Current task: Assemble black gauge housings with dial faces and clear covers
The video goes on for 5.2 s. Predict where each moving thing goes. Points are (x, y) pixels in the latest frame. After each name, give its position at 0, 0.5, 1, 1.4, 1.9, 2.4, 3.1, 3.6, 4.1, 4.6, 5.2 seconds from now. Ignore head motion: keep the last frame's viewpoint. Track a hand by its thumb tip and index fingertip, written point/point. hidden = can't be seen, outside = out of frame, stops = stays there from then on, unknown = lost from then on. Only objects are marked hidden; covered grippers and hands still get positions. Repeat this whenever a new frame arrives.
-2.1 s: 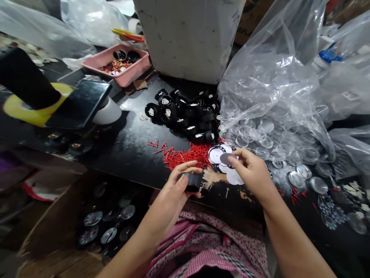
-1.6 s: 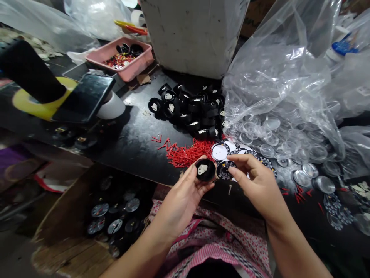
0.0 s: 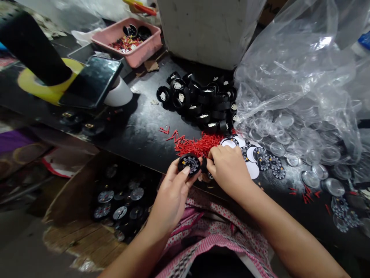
black gauge housing: (189, 166) (196, 164) (213, 166) (213, 171) (217, 167) (221, 173) (229, 181) (143, 188) hidden hidden hidden
black printed dial face: (189, 165) (197, 164) (216, 165) (217, 166) (218, 167) hidden hidden hidden hidden hidden hidden
clear round cover: hidden hidden hidden hidden hidden (263, 127) (230, 176) hidden hidden hidden hidden
black gauge housing: hidden hidden hidden hidden hidden hidden hidden hidden (200, 114) (214, 166) (225, 176)
left hand: (189, 165)/(191, 158) (195, 163)/(200, 155) (216, 170)/(215, 158) (216, 175)/(216, 163) (215, 168)/(218, 161) unknown
right hand: (209, 157)/(210, 160) (217, 169)/(219, 173) (223, 170)/(222, 177) (221, 175)/(227, 187) (223, 169)/(221, 174) (265, 131)/(258, 123) (234, 159)/(232, 171) (222, 163)/(218, 168) (221, 175)/(220, 181) (224, 177)/(212, 163) (264, 164)/(266, 157)

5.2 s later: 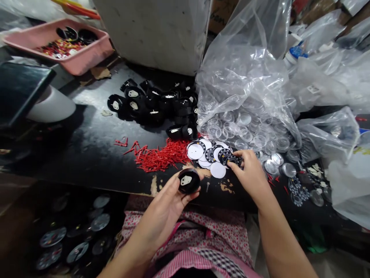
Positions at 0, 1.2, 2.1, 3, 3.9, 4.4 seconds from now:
black gauge housing: (188, 181) (191, 178) (149, 178) (174, 170) (178, 177) (181, 178)
black printed dial face: (235, 161) (193, 177) (149, 177) (175, 169) (179, 175) (181, 177)
left hand: (180, 175)/(190, 170) (191, 182)/(192, 167) (151, 179)/(154, 172) (174, 173)/(174, 161) (178, 180)/(180, 171) (176, 176)/(182, 166)
right hand: (230, 162)/(232, 155) (195, 172)/(203, 173) (177, 168)/(179, 172) (181, 175)/(180, 180) (184, 182)/(189, 192) (188, 175)/(187, 181)

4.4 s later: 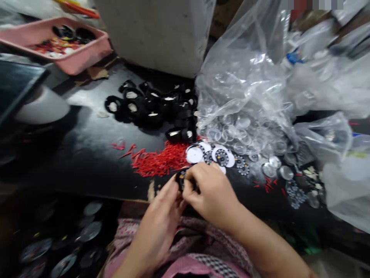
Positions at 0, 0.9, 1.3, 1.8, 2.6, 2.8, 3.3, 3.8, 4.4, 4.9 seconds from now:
black gauge housing: (183, 181) (193, 178) (196, 191) (74, 228) hidden hidden hidden hidden hidden hidden
black printed dial face: (184, 180) (194, 177) hidden hidden hidden hidden hidden hidden hidden hidden
clear round cover: hidden (194, 176) (196, 185) hidden hidden hidden hidden hidden hidden hidden
black gauge housing: (174, 135) (174, 135) (174, 135) (174, 135) (180, 187) (190, 182) (185, 186) (176, 178) (187, 173) (196, 179)
black printed dial face: hidden hidden hidden hidden (222, 159) (225, 156) (226, 155) (201, 175) (207, 176) (197, 179)
left hand: (179, 180)/(184, 169) (185, 174)/(195, 168) (200, 190)/(203, 170) (107, 211)/(103, 187) (186, 188)/(187, 172) (181, 179)/(186, 164) (177, 174)/(191, 174) (156, 172)/(177, 163) (179, 172)/(190, 165) (191, 182)/(194, 168)
right hand: (190, 179)/(190, 184) (205, 172)/(197, 160) (199, 166)/(200, 182) (191, 175)/(190, 183) (191, 190)/(182, 172) (225, 161)/(226, 150) (228, 157)/(230, 161) (203, 175)/(210, 184) (211, 170)/(210, 172) (201, 173)/(209, 180)

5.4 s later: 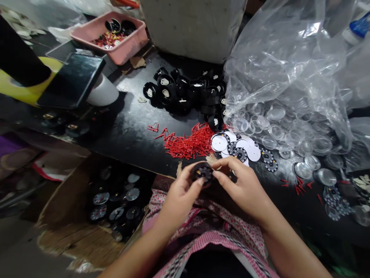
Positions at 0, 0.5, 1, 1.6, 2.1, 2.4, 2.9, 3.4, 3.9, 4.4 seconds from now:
black gauge housing: (202, 175) (173, 167) (174, 166) (183, 163) (202, 161) (203, 162) (203, 167) (203, 165) (213, 163) (213, 162)
black printed dial face: (202, 174) (172, 166) (173, 165) (182, 163) (202, 160) (206, 161) (205, 163) (204, 165) (217, 161) (214, 162)
small red gauge needle: hidden hidden hidden (205, 161) (206, 163) (206, 164) (206, 164) (206, 165) (210, 163) (213, 162)
left hand: (203, 175)/(203, 163) (175, 166)/(176, 158) (175, 164)/(177, 157) (187, 163)/(192, 158) (204, 164)/(203, 153) (205, 168)/(205, 157) (205, 175)/(205, 161) (208, 170)/(209, 156) (210, 163)/(212, 155) (206, 160)/(214, 155)
right hand: (217, 170)/(213, 166) (203, 155)/(205, 156) (205, 163)/(203, 163) (205, 166)/(206, 166) (209, 166)/(208, 172) (213, 167)/(212, 175) (212, 173)/(215, 183) (215, 171)/(213, 174) (220, 160)/(220, 166) (246, 129)/(245, 123)

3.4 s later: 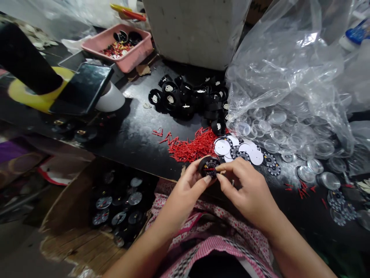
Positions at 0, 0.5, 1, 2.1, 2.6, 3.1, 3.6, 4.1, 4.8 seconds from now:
black gauge housing: (209, 168) (217, 167) (217, 166) (147, 198) hidden hidden hidden hidden hidden
black printed dial face: (210, 168) (218, 165) (218, 166) hidden hidden hidden hidden hidden hidden
small red gauge needle: (211, 168) (215, 167) (218, 165) hidden hidden hidden hidden hidden hidden
black gauge housing: (218, 127) (218, 127) (218, 127) (220, 127) (207, 163) (212, 176) (218, 172) (221, 171) (194, 177)
black printed dial face: hidden hidden hidden hidden hidden (245, 161) (240, 164) (223, 169) (194, 176)
left hand: (213, 174)/(214, 160) (214, 166)/(216, 158) (211, 163)/(218, 158) (149, 204)/(145, 190) (190, 160)/(203, 155) (207, 165)/(219, 164) (208, 162)/(222, 161) (219, 174)/(221, 160) (196, 178)/(197, 166)
right hand: (220, 174)/(218, 177) (224, 164)/(224, 170) (250, 133)/(248, 127) (221, 135)/(217, 118) (214, 171)/(207, 148) (246, 158)/(245, 158) (247, 160)/(242, 161) (227, 166)/(230, 167) (213, 171)/(211, 172)

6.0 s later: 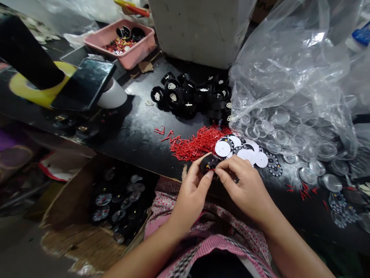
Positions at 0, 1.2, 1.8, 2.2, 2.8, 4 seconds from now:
black gauge housing: (210, 165) (211, 170) (217, 167) (215, 169) (209, 186) hidden
clear round cover: hidden hidden (265, 128) (216, 166) (210, 181) hidden
left hand: (211, 169)/(211, 157) (211, 171)/(215, 161) (211, 163)/(216, 158) (218, 167)/(221, 156) (207, 194)/(209, 173) (192, 69)/(193, 71)
right hand: (217, 169)/(217, 175) (219, 171)/(217, 175) (272, 129)/(267, 124) (225, 170)/(214, 155) (220, 163)/(217, 174) (205, 67)/(210, 68)

